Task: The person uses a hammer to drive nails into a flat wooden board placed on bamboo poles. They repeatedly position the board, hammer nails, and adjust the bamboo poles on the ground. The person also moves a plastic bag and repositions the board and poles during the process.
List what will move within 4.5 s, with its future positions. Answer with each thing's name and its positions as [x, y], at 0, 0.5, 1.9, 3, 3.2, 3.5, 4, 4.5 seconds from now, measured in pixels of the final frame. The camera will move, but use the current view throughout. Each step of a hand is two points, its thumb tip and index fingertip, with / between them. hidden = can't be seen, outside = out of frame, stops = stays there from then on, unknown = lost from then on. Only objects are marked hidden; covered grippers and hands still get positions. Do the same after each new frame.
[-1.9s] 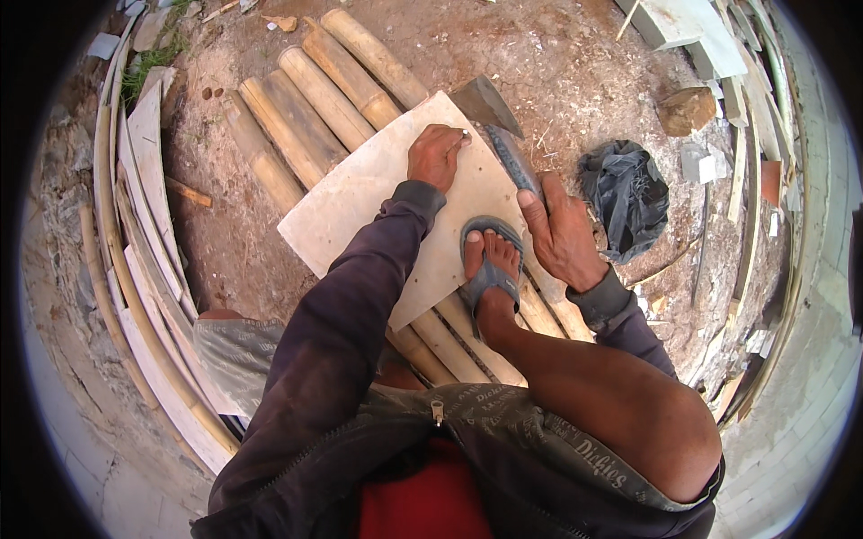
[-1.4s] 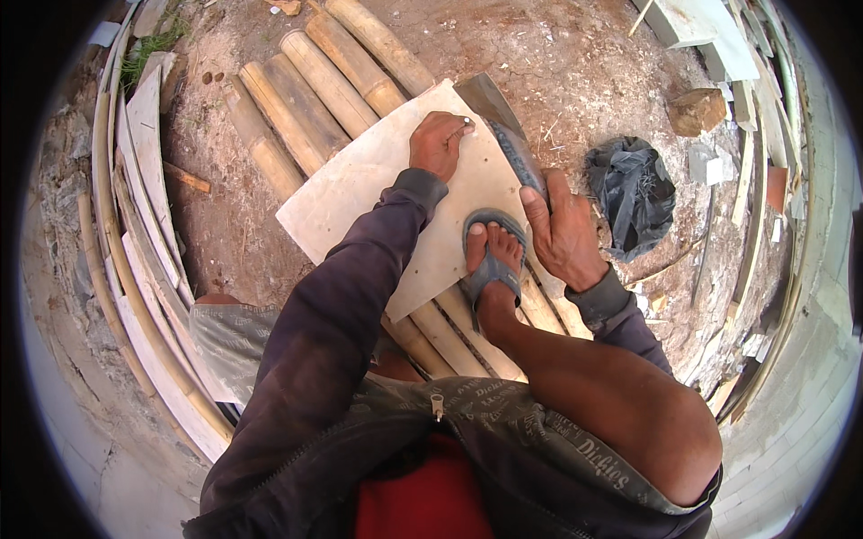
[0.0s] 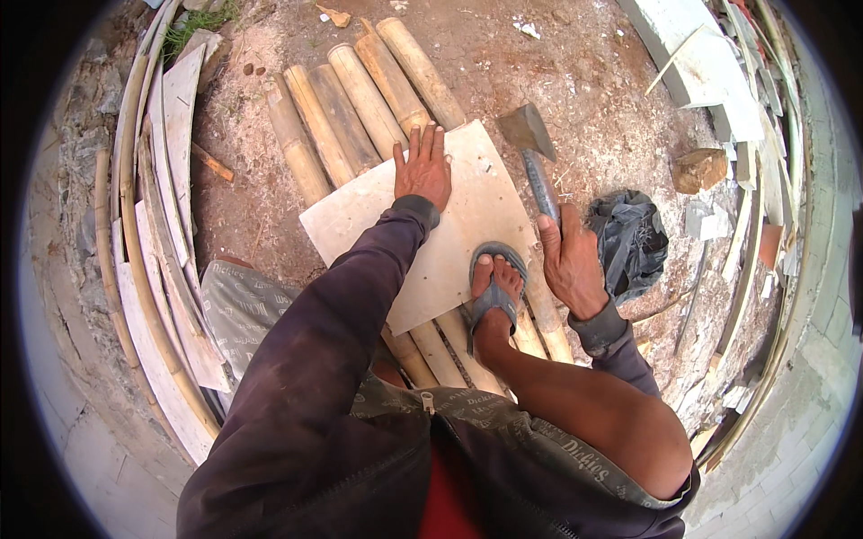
hatchet with blue-grey handle: [534, 164] [617, 140] [511, 191] [509, 194] [527, 186] [531, 187] [559, 198] [559, 198]
left hand: [446, 159]/[439, 130] [447, 159]/[439, 130] [449, 157]/[441, 129] [445, 157]/[439, 129] [444, 159]/[438, 130] [438, 155]/[433, 128] [437, 155]/[432, 128] [551, 275]/[565, 261]
right hand: [545, 224]/[557, 223] [582, 222]/[583, 217] [517, 221]/[533, 224] [530, 228]/[544, 228] [524, 226]/[538, 228] [536, 225]/[541, 235] [631, 236]/[639, 234] [598, 268]/[606, 273]

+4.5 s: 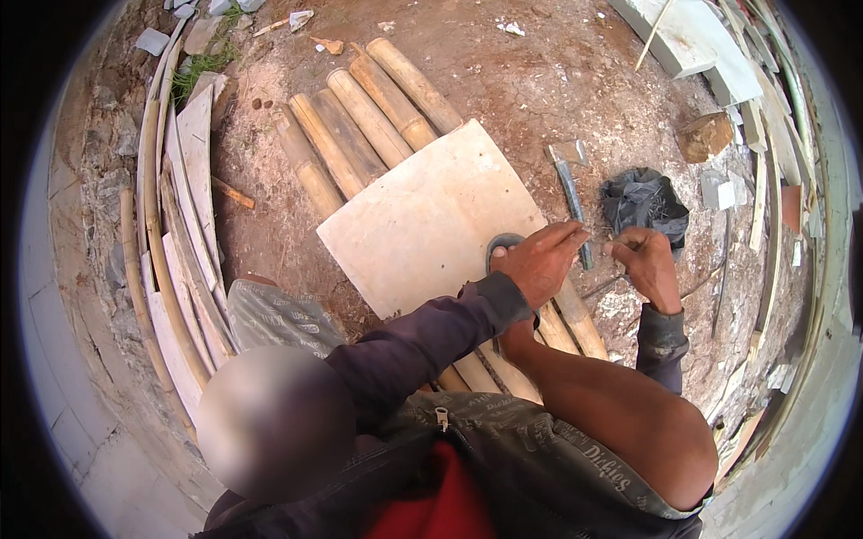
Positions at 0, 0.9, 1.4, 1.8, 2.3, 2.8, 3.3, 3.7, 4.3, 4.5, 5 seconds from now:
hatchet with blue-grey handle: [568, 186] [569, 181] [522, 226] [527, 220] [522, 218] [559, 188] [648, 248] [523, 216] [583, 242] [588, 264] [583, 269]
small metal nail: [605, 240] [479, 198] [478, 198] [482, 204] [483, 206] [483, 206] [483, 206] hidden hidden hidden hidden
left hand: [565, 258]/[578, 242] [474, 206]/[476, 199] [469, 208]/[476, 201] [469, 209]/[478, 202] [434, 203]/[423, 176] [435, 203]/[423, 176] [436, 204]/[424, 178] [436, 203]/[425, 176] [435, 199]/[426, 172] [433, 197]/[423, 171] [422, 196]/[415, 170]
right hand: [614, 247]/[623, 251] [575, 237]/[583, 230] [541, 279]/[559, 269] [549, 274]/[567, 267] [553, 269]/[566, 266] [564, 260]/[572, 254] [576, 262]/[578, 249] [560, 258]/[576, 253] [584, 297]/[599, 301] [587, 309]/[596, 316] [658, 225]/[657, 221]

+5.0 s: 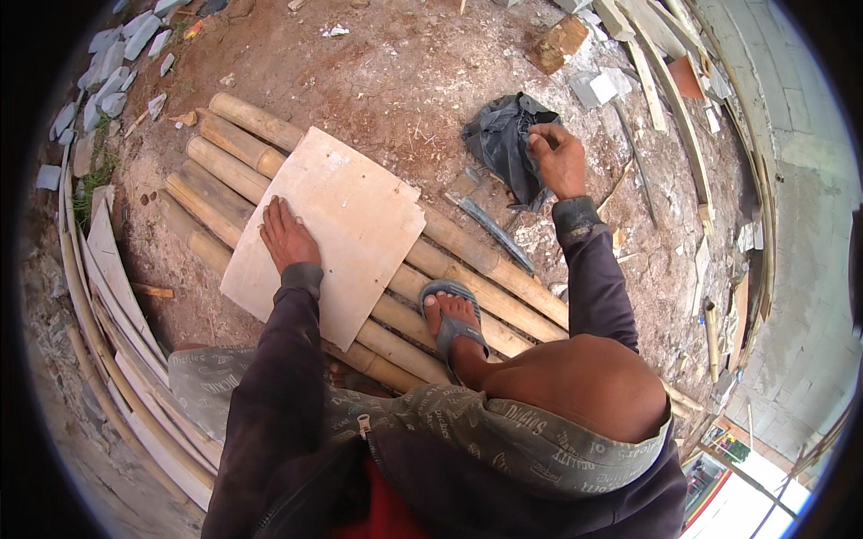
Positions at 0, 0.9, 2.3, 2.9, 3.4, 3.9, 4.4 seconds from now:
hatchet with blue-grey handle: [479, 217] [479, 217] [480, 206] [312, 184] [311, 172] [321, 218] [312, 216]
small metal nail: hidden [416, 137] [304, 210] [303, 210] [306, 209] stops
left hand: [297, 219]/[282, 198] [301, 223]/[285, 202] [307, 212]/[306, 207] [306, 214]/[307, 207] [308, 216]/[308, 207] [277, 252]/[251, 248] [277, 251]/[252, 248]
right hand: [533, 141]/[531, 139] [442, 124]/[440, 126] [482, 217]/[487, 203] [379, 224]/[370, 196] [364, 227]/[354, 199] [366, 235]/[359, 207] [357, 229]/[354, 198]

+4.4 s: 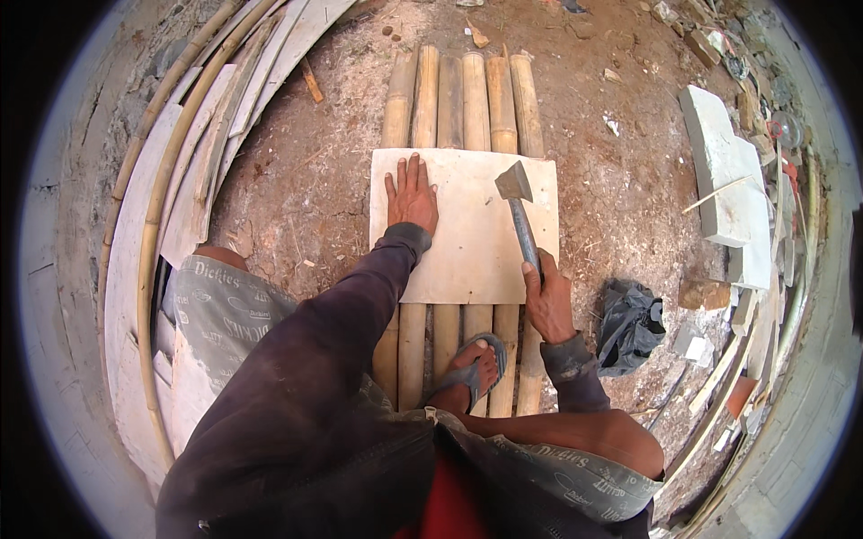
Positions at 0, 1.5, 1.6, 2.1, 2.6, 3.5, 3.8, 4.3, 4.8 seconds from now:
hatchet with blue-grey handle: [519, 213] [514, 218] [505, 232] [510, 252] [510, 252] [510, 252] [511, 246] [493, 247] [486, 249]
small metal nail: hidden hidden hidden hidden hidden [480, 231] [451, 224] [451, 226] [452, 233]
right hand: [528, 256]/[542, 237] [511, 271]/[523, 257] [510, 274]/[522, 261] [642, 318]/[644, 317] [631, 331]/[632, 333] [521, 297]/[540, 280] [507, 303]/[512, 286] [505, 313]/[518, 288] [509, 304]/[519, 291]

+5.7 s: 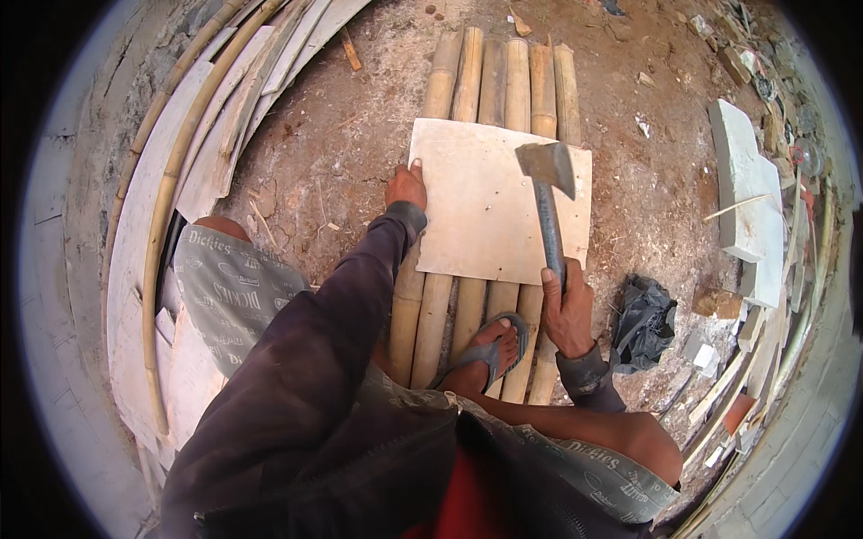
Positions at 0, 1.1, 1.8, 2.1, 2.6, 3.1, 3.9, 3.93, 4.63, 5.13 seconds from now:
hatchet with blue-grey handle: [546, 199] [515, 244] [524, 240] [524, 240] [524, 240] [522, 235] [519, 234] [519, 235] [507, 163] [498, 159]
small metal nail: hidden hidden hidden hidden [615, 282] [471, 188] [468, 187] [469, 185] [463, 159] [463, 160]
small metal nail: hidden hidden hidden hidden [601, 288] [446, 191] [446, 178] [445, 177] hidden hidden
left hand: [416, 158]/[407, 171] [407, 158]/[399, 172] [406, 157]/[397, 168] [455, 176]/[451, 158] [591, 285]/[596, 271] [458, 197]/[464, 196] [453, 189]/[458, 189] [452, 188]/[457, 189] [457, 164]/[459, 157] [460, 169]/[460, 161]
right hand: [548, 278]/[558, 274] [552, 290]/[556, 291] [640, 323]/[646, 323] [674, 341]/[675, 343] [620, 280]/[624, 277] [528, 280]/[549, 262] [525, 286]/[522, 280] [525, 286]/[522, 280] [518, 232]/[528, 219] [507, 231]/[520, 214]

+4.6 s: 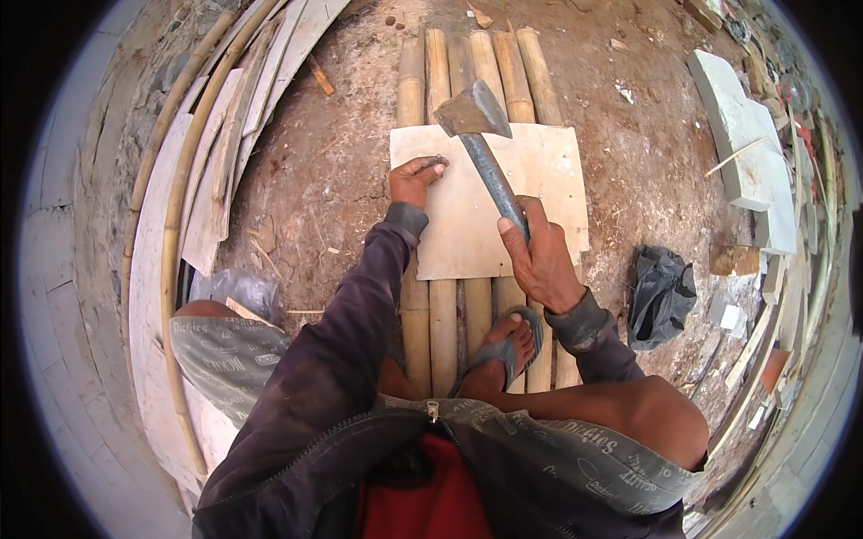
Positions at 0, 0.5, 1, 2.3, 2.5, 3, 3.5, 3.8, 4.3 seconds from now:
hatchet with blue-grey handle: [484, 156] [476, 154] [523, 129] [600, 188] [473, 178] [478, 188] [475, 188] [439, 118] [423, 113]
left hand: [441, 168]/[442, 160] [445, 171]/[444, 163] [392, 165]/[379, 174] [407, 170]/[401, 181] [408, 169]/[400, 180] [392, 169]/[388, 175] [396, 137]/[397, 131] [403, 141]/[404, 135] [405, 146]/[404, 139]
right hand: [506, 225]/[515, 209] [495, 225]/[508, 205] [510, 210]/[517, 182] [512, 218]/[519, 195] [493, 224]/[503, 213] [493, 235]/[502, 226] [491, 229]/[500, 226] [466, 186]/[476, 167] [447, 173]/[457, 160]

